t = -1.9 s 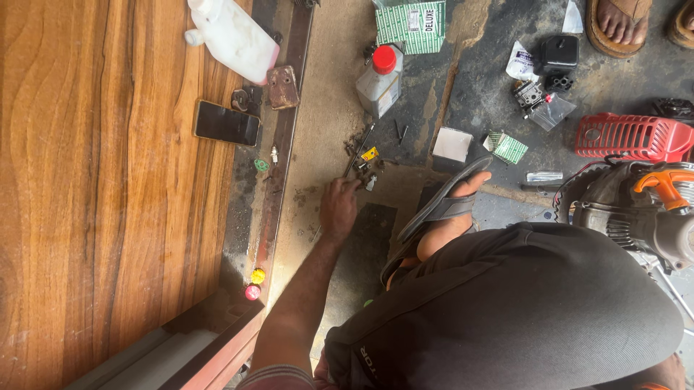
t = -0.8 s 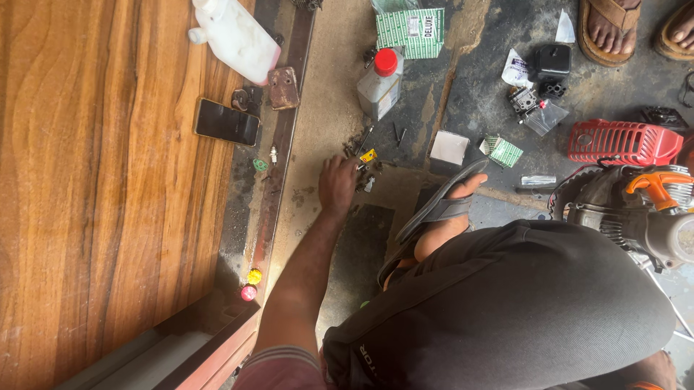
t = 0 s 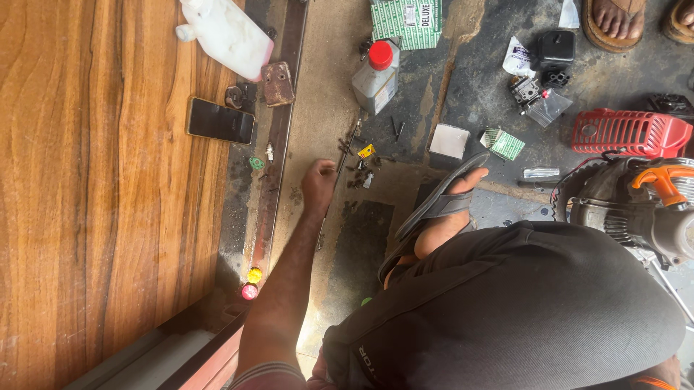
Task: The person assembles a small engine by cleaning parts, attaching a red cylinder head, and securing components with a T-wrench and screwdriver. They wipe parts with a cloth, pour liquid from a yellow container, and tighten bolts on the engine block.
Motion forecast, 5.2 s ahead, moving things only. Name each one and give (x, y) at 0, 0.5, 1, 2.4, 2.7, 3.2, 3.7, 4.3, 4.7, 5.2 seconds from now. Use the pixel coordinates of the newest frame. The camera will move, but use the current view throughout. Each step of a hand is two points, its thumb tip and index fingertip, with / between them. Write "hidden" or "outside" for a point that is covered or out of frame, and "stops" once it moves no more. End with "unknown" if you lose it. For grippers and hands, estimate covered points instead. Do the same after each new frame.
left hand: (336, 169)/(335, 164) (337, 174)/(340, 168) (357, 169)/(356, 163) outside outside outside outside outside outside (346, 156)/(348, 149)

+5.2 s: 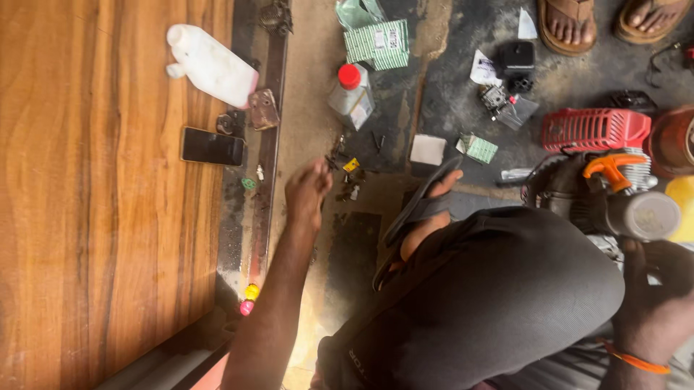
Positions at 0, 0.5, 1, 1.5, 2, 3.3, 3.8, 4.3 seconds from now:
left hand: (320, 165)/(323, 159) (341, 208)/(342, 204) (347, 211)/(342, 201) (371, 187)/(362, 179) (391, 184)/(396, 174) outside outside outside
right hand: (630, 260)/(640, 261) (648, 255)/(649, 260) (657, 261)/(656, 263) (656, 260)/(661, 269) (642, 259)/(655, 264) (652, 249)/(675, 255) (682, 372)/outside outside

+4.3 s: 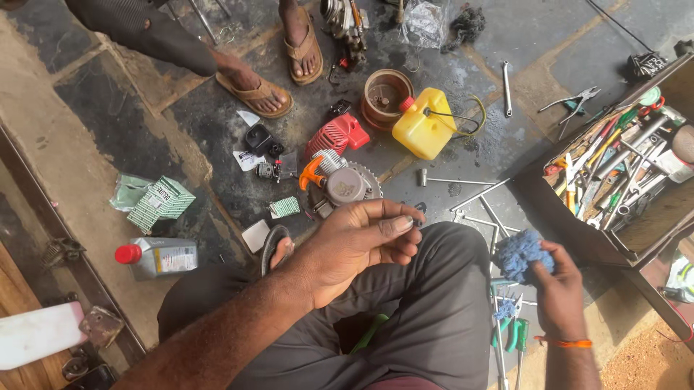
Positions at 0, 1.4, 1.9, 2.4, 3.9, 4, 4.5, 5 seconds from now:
blue cleaning cloth: (523, 256) (458, 249) (446, 246) (444, 268) (472, 264) (472, 264) hidden hidden
left hand: (403, 219)/(419, 220) (425, 236)/(428, 256) (422, 231)/(430, 254) (423, 266)/(436, 262) (274, 147)/(290, 135) (275, 144)/(294, 137) (275, 152)/(300, 150) (280, 154)/(304, 155)
right hand: (528, 263)/(529, 244) (466, 250)/(460, 236) (456, 258)/(443, 238) (449, 283)/(429, 249) (410, 217)/(424, 208) (368, 214)/(385, 202) (359, 208)/(371, 200) (361, 206)/(371, 199)

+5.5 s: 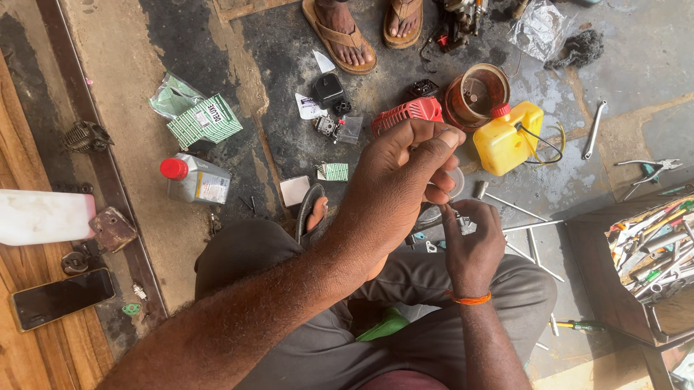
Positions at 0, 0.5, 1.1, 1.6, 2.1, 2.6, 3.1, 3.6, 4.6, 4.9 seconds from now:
small dark bolt: hidden (405, 143) (392, 140) (393, 142) (397, 141) (409, 143) (449, 185) (486, 203) hidden hidden
left hand: (451, 138)/(458, 152) (444, 128)/(454, 131) (428, 125)/(443, 124) (431, 126)/(446, 126) (434, 127)/(449, 124) (432, 141)/(449, 123) (450, 193)/(446, 130) (483, 217)/(462, 138) (486, 182)/(456, 122) (486, 184)/(459, 123)
right hand: (444, 208)/(459, 205) (471, 196)/(479, 186) (418, 193)/(431, 165) (425, 195)/(434, 168) (424, 195)/(437, 165) (425, 211)/(422, 173) (464, 221)/(474, 187) (494, 213)/(496, 200) (450, 208)/(466, 191) (451, 208)/(468, 189)

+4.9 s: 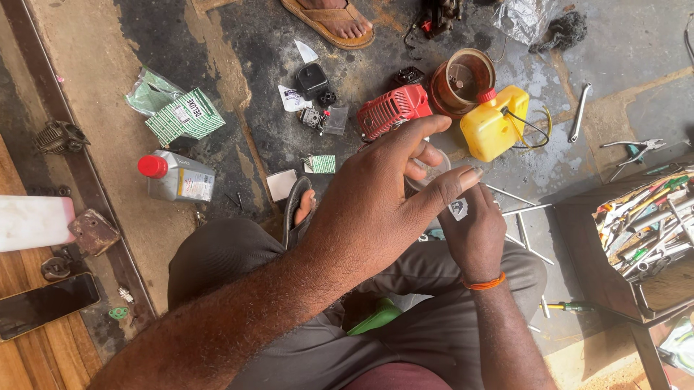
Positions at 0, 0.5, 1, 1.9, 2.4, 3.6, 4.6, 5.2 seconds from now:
teal-handled T-wrench: hidden hidden hidden hidden (427, 258) (401, 222) (498, 151) (490, 160)
left hand: (473, 183)/(443, 121) (474, 187)/(446, 123) (487, 189)/(456, 120) (193, 214)/(207, 186) (232, 232)/(258, 216) (339, 217)/(335, 207) (470, 170)/(475, 157) (474, 175)/(467, 162)
right hand: (439, 205)/(455, 185) (439, 202)/(455, 187) (440, 198)/(456, 184) (438, 207)/(463, 197) (411, 307)/(440, 285) (396, 241)/(396, 232) (509, 164)/(509, 144) (496, 148)/(490, 128)

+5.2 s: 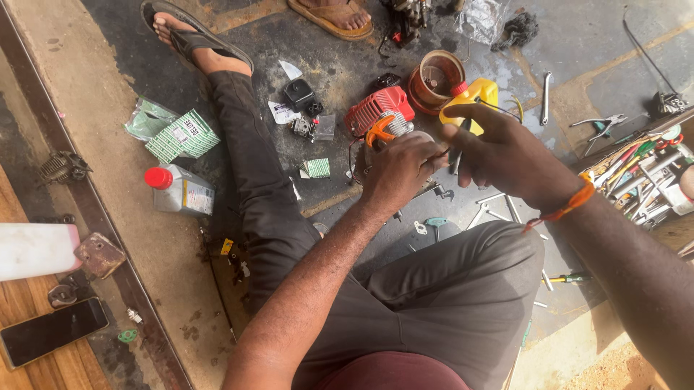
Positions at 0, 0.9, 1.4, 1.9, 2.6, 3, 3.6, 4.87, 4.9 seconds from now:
left hand: (448, 162)/(441, 151) (444, 166)/(445, 151) (442, 166)/(443, 154) (440, 168)/(441, 155) (436, 169)/(436, 160) stops
right hand: (460, 131)/(453, 115) (448, 151)/(440, 119) (464, 142)/(449, 97) (465, 152)/(463, 88) (452, 147)/(446, 91) (457, 159)/(448, 115) (451, 152)/(445, 117) (452, 131)/(451, 118) (448, 129)/(446, 115)

